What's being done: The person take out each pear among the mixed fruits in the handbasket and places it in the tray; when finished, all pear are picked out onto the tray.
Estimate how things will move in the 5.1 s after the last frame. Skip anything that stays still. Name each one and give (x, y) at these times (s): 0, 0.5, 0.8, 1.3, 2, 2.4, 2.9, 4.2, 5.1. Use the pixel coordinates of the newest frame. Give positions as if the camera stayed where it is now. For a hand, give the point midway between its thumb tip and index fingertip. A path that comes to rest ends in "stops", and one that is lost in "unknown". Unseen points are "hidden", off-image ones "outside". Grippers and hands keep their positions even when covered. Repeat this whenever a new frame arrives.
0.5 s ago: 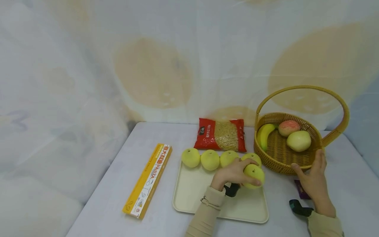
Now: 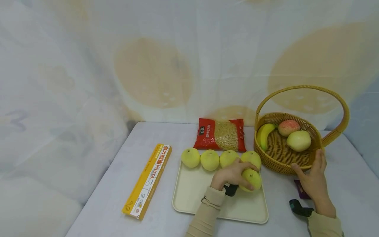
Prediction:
pale yellow pear: (298, 141) (298, 141) (298, 141) (298, 141) (298, 141) (298, 141) (298, 141) (297, 146) (292, 136)
left hand: (256, 181) (257, 177) (255, 176) (268, 158) (296, 127) (302, 124) (303, 127) (302, 138) (297, 130)

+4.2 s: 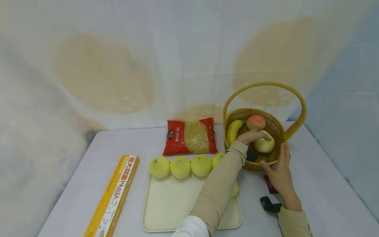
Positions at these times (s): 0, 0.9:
pale yellow pear: (264, 142) (259, 134)
left hand: (269, 134) (263, 127)

